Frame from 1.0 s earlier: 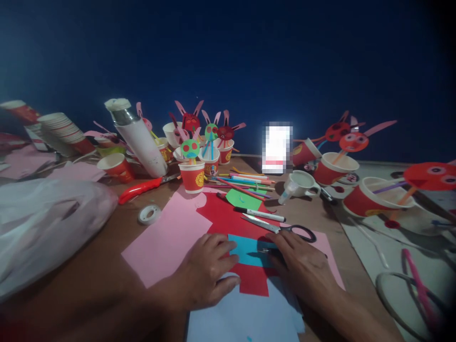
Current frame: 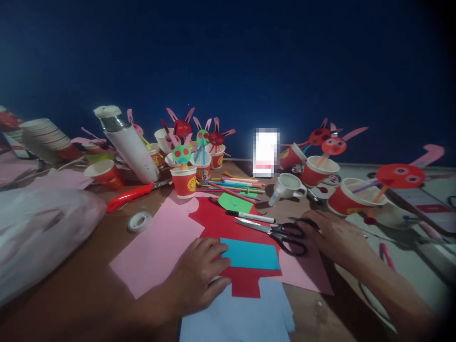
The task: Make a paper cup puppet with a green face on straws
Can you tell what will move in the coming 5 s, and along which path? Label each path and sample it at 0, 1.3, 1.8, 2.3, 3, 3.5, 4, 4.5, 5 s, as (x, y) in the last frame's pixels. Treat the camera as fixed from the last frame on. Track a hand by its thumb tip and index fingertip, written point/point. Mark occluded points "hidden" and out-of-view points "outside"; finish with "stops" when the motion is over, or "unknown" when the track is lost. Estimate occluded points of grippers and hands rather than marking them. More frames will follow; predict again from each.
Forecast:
clear ballpoint pen with black ends: (331, 228) (330, 233) (356, 235) (348, 228) (314, 229) (307, 229) (306, 230) (306, 230) (302, 230)
small translucent white bottle: (275, 198) (275, 198) (275, 198) (274, 192) (226, 248) (228, 247) (230, 249) stops
left hand: (227, 279)/(233, 267) (222, 266)/(231, 263) (263, 209)/(267, 197) (282, 196)/(278, 194) (232, 257)/(233, 248) (233, 258)/(234, 248) (233, 261)/(236, 248) (232, 264)/(237, 253) (234, 265)/(237, 253)
right hand: (302, 221)/(303, 222) (303, 226)/(289, 216) (318, 217)/(318, 216) (313, 219)/(304, 218) (289, 226)/(276, 231) (285, 228)/(273, 233) (284, 229)/(272, 234) stops

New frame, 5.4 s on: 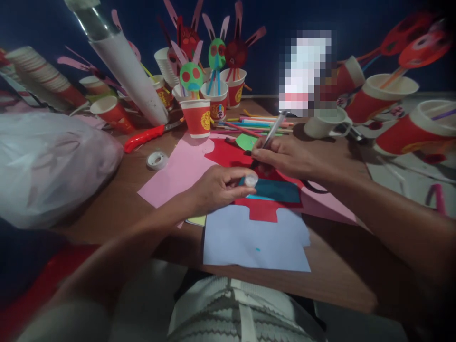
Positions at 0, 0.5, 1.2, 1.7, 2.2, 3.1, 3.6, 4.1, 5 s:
clear ballpoint pen with black ends: (271, 136) (246, 139) (230, 146) (230, 147) (248, 142) (297, 180) (292, 217) (271, 229) (296, 207)
right hand: (251, 152)/(259, 169) (245, 148)/(245, 168) (229, 168)/(235, 174) (229, 171)/(241, 173) (238, 164)/(242, 171) (265, 191)/(264, 194) (262, 212)/(260, 212) (254, 210)/(249, 212) (264, 202)/(263, 200)

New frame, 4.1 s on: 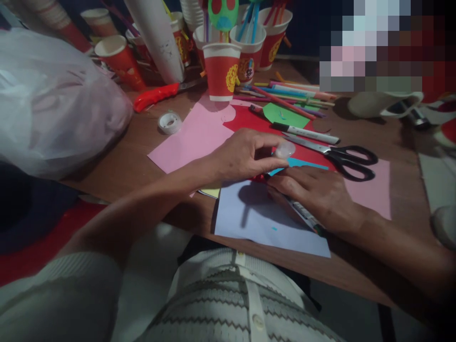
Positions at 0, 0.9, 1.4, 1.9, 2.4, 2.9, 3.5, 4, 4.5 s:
clear ballpoint pen with black ends: (298, 208) (334, 188) (343, 144) (305, 111) (263, 114) (325, 104) (377, 158) (367, 165) (364, 164)
small translucent white bottle: (283, 151) (284, 150) (284, 150) (285, 150) (283, 151) (273, 145) (264, 128) (268, 131) (272, 137)
left hand: (291, 164)/(282, 166) (289, 164)/(284, 165) (288, 165)/(287, 168) (289, 164)/(288, 163) (289, 165)/(282, 168) (282, 145)/(283, 145) (272, 127)/(273, 127) (274, 132)/(278, 129) (278, 142)/(281, 135)
right hand: (281, 185)/(271, 188) (291, 180)/(290, 178) (298, 154)/(296, 171) (274, 136)/(282, 147) (257, 142)/(262, 148) (305, 109)/(301, 116) (324, 155)/(325, 144) (313, 162)/(310, 152) (313, 160)/(309, 152)

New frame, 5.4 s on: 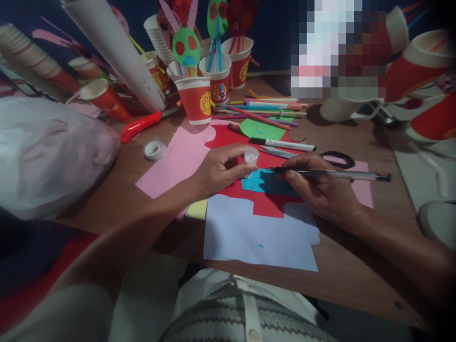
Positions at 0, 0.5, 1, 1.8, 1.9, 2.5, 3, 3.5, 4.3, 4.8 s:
clear ballpoint pen with black ends: (331, 173) (330, 173) (330, 175) (276, 211) (277, 211) (275, 212) (284, 209) (300, 195) (303, 155) (275, 127)
left hand: (257, 168)/(258, 160) (260, 168)/(258, 165) (260, 169)/(259, 166) (256, 168)/(250, 173) (256, 168)/(248, 173) (254, 167)/(246, 172) (255, 167)/(247, 172) (256, 167)/(253, 170) (256, 167)/(254, 170) (256, 167)/(258, 168)
right hand: (287, 174)/(283, 169) (287, 174)/(282, 170) (285, 176)/(284, 170) (259, 193)/(252, 198) (257, 192)/(253, 197) (256, 193)/(256, 203) (264, 196)/(253, 197) (266, 187)/(265, 185) (263, 167)/(265, 170) (247, 156)/(253, 154)

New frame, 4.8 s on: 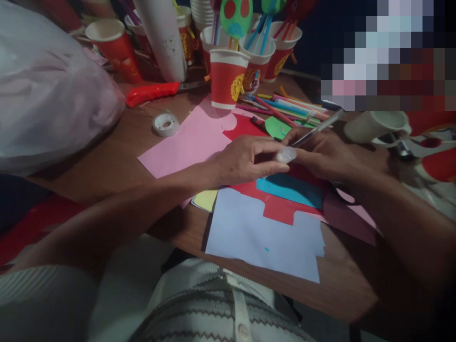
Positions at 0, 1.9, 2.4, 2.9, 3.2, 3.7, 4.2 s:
clear ballpoint pen with black ends: (316, 130) hidden (345, 168) (309, 207) (291, 209) (373, 234) (356, 181)
small translucent white bottle: (285, 156) (285, 156) (285, 157) (285, 156) (285, 156) (271, 150) (248, 121)
left hand: (289, 168)/(288, 170) (290, 170)/(288, 169) (290, 169)/(287, 171) (288, 169)/(282, 170) (289, 169)/(280, 171) (280, 145)/(278, 155) (251, 123)/(256, 122)

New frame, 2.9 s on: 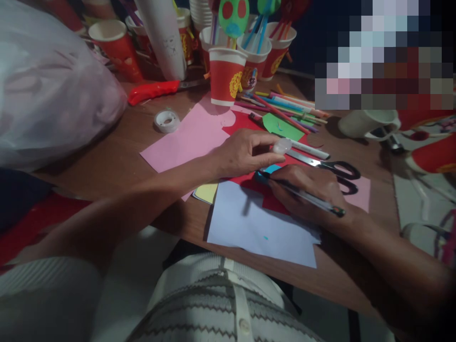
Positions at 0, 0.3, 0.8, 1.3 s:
clear ballpoint pen with black ends: (305, 195) (288, 198) (363, 216) (350, 172)
small translucent white bottle: (281, 147) (281, 147) (268, 141) (246, 115)
left hand: (284, 159)/(279, 161) (285, 158)/(278, 162) (276, 135)/(275, 145) (249, 116)/(254, 116)
right hand: (274, 184)/(273, 183) (272, 183)/(266, 182) (316, 196)/(312, 189) (351, 167)/(336, 149)

